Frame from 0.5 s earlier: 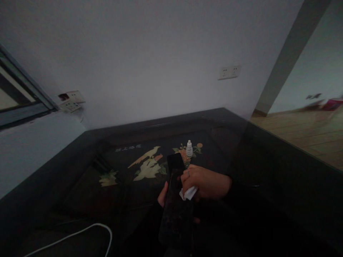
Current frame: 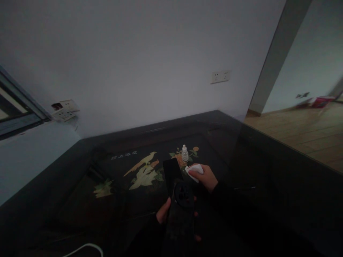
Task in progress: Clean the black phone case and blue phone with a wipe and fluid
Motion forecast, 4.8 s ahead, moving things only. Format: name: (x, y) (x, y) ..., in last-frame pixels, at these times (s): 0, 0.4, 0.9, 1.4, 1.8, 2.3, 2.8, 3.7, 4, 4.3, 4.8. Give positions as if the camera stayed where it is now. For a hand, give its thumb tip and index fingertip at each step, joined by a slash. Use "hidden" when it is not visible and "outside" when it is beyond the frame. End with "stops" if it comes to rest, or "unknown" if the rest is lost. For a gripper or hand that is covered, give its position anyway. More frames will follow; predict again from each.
black phone case: (181, 214) (149, 192) (151, 185) (148, 187) (143, 186) (145, 197) stops
blue phone: (173, 173) (173, 173) (173, 173) (173, 173) (173, 173) (173, 173) (174, 187) (169, 195) (173, 200) (180, 203) (194, 209)
white wipe: (194, 171) (195, 172) (195, 174) (197, 184) (193, 185) (193, 186) (195, 185) (196, 191) (201, 178) (204, 173) (203, 178)
left hand: (171, 198)/(190, 197) (151, 180)/(150, 173) (157, 179)/(146, 172) (151, 177)/(142, 168) (156, 203)/(155, 187) (168, 213)/(164, 191) (163, 194)/(160, 183) (167, 198)/(165, 186) (170, 210)/(171, 192) (178, 220)/(176, 194) (189, 243)/(186, 197)
right hand: (189, 173)/(188, 172) (191, 173)/(190, 172) (192, 175)/(191, 174) (192, 186)/(193, 185) (189, 189)/(187, 181) (187, 188)/(186, 181) (189, 186)/(187, 176) (190, 188)/(187, 185) (197, 174)/(194, 171) (201, 170)/(197, 166) (199, 180)/(197, 173)

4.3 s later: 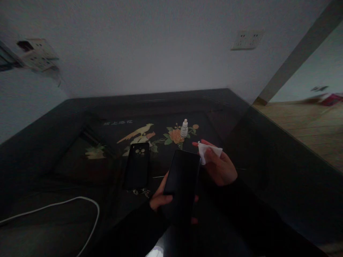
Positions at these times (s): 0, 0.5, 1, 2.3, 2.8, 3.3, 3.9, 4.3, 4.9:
blue phone: (182, 185) (187, 193) (186, 192) hidden (183, 190) (183, 189) (178, 184) (178, 184) (177, 182)
white wipe: (209, 151) (207, 157) (197, 167) (183, 204) (179, 236) (185, 208) (184, 212) (200, 164) (198, 168)
left hand: (173, 197)/(172, 168) (183, 221)/(182, 172) (183, 215)/(179, 172) unknown
right hand: (207, 148)/(202, 143) (201, 158)/(201, 150) (198, 169)/(192, 164) (186, 194)/(179, 191) (176, 220)/(171, 219) (186, 200)/(180, 197) (185, 203)/(179, 201) (204, 164)/(194, 161) (200, 168)/(191, 165)

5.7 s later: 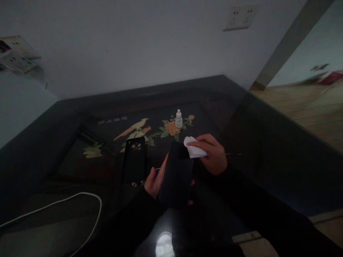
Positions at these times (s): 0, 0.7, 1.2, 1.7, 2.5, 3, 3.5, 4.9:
blue phone: (177, 174) (179, 177) (174, 170) (169, 167) (183, 182) (171, 169) (173, 172) (183, 190)
white wipe: (195, 147) (181, 168) (182, 168) (186, 164) (193, 152) (187, 173) (195, 149) (190, 154)
left hand: (155, 166)/(170, 156) (154, 167)/(173, 160) (149, 163)/(167, 153) (147, 160)/(162, 151) (160, 170)/(181, 161) (147, 163)/(163, 153) (150, 163)/(165, 154) (156, 172)/(183, 164)
right hand: (197, 149)/(187, 145) (183, 165)/(175, 163) (182, 169)/(175, 166) (186, 166)/(178, 162) (194, 153)/(185, 148) (188, 172)/(177, 167) (197, 150)/(188, 146) (191, 157)/(181, 154)

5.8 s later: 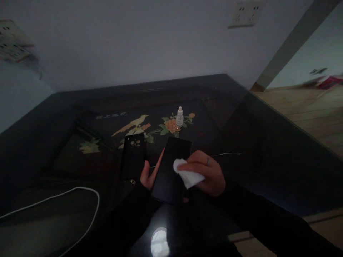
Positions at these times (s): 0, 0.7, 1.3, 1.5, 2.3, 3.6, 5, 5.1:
blue phone: (172, 170) (180, 175) (173, 170) (172, 170) (168, 182) (178, 198) (173, 181) (177, 186)
white wipe: (188, 173) (178, 195) (189, 160) (195, 150) (183, 194) (191, 156) (179, 171) (180, 162)
left hand: (147, 161)/(166, 151) (156, 165)/(175, 156) (152, 160)/(168, 152) (155, 165)/(166, 153) (161, 180)/(179, 182) (161, 168)/(180, 162) (150, 163)/(166, 153) (152, 165)/(170, 155)
right hand: (187, 174)/(179, 169) (176, 190)/(170, 188) (189, 160)/(181, 159) (195, 149)/(190, 147) (178, 196)/(170, 195) (188, 161)/(183, 160) (179, 172)/(169, 169) (181, 165)/(170, 159)

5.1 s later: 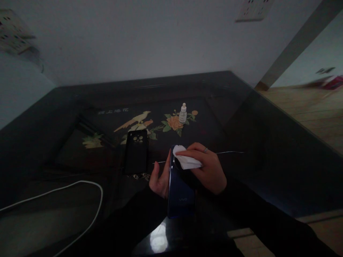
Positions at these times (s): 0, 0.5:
white wipe: (186, 158) (175, 174)
left hand: (157, 160)/(174, 151) (150, 158)/(168, 147)
right hand: (187, 161)/(176, 155) (177, 172)/(169, 168)

